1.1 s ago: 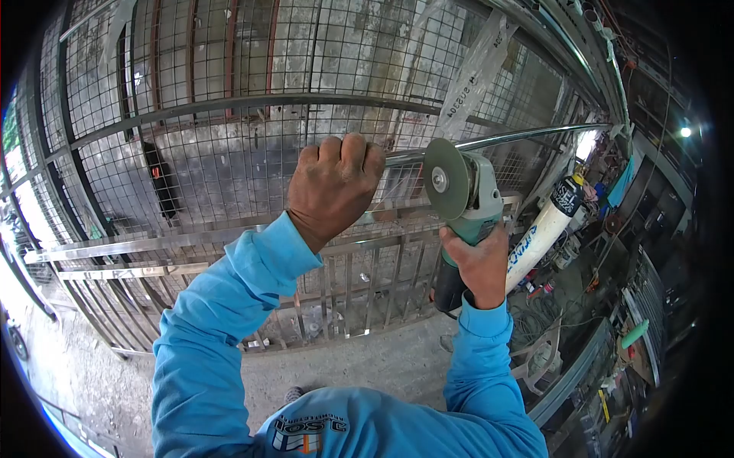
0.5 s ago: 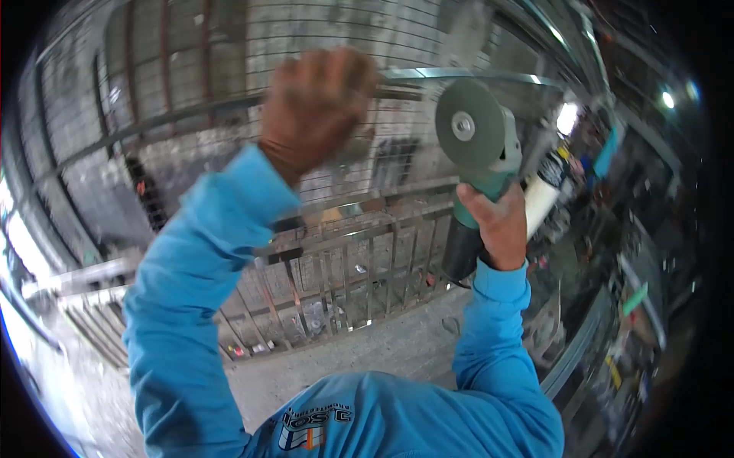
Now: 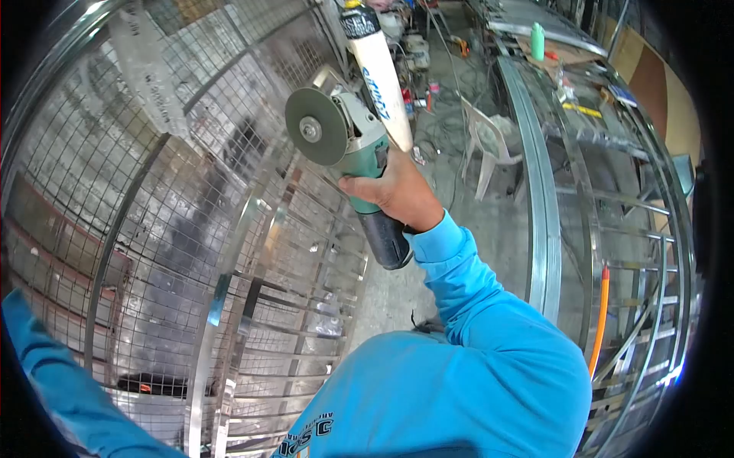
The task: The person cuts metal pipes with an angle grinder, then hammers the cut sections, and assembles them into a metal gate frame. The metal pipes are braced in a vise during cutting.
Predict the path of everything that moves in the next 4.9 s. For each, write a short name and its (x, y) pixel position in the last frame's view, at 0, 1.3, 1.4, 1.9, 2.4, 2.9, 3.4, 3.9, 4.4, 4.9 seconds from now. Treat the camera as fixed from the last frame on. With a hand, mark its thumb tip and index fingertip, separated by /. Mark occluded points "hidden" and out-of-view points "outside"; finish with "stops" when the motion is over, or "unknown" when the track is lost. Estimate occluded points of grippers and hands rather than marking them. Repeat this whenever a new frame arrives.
green angle grinder: hidden (387, 90) (386, 85) (400, 64) (419, 52) (415, 39) (443, 41) (478, 38) (494, 31) (486, 15)
short steel pipe piece: hidden (345, 100) (352, 94) (378, 70) (398, 54) (399, 45) (418, 40) (459, 40) (503, 36) (519, 37)

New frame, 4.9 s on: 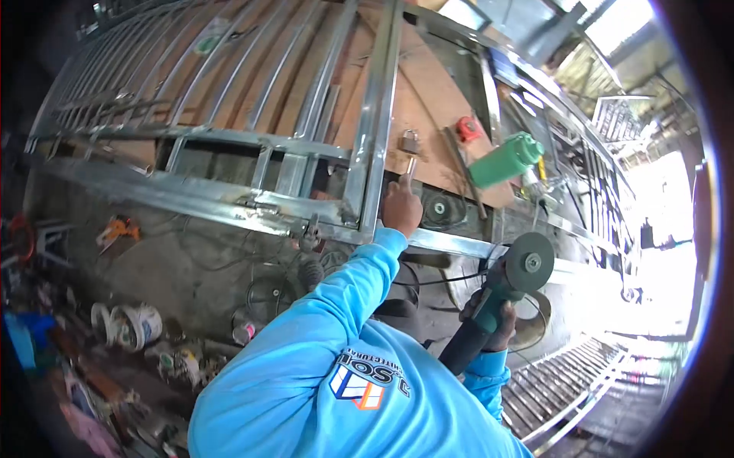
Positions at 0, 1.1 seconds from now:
green angle grinder: (497, 300) (488, 388)
short steel pipe piece: (409, 172) (446, 179)
left hand: (411, 194)/(409, 176) (441, 185)/(444, 197)
right hand: (510, 306)/(485, 289) (491, 401)/(484, 369)

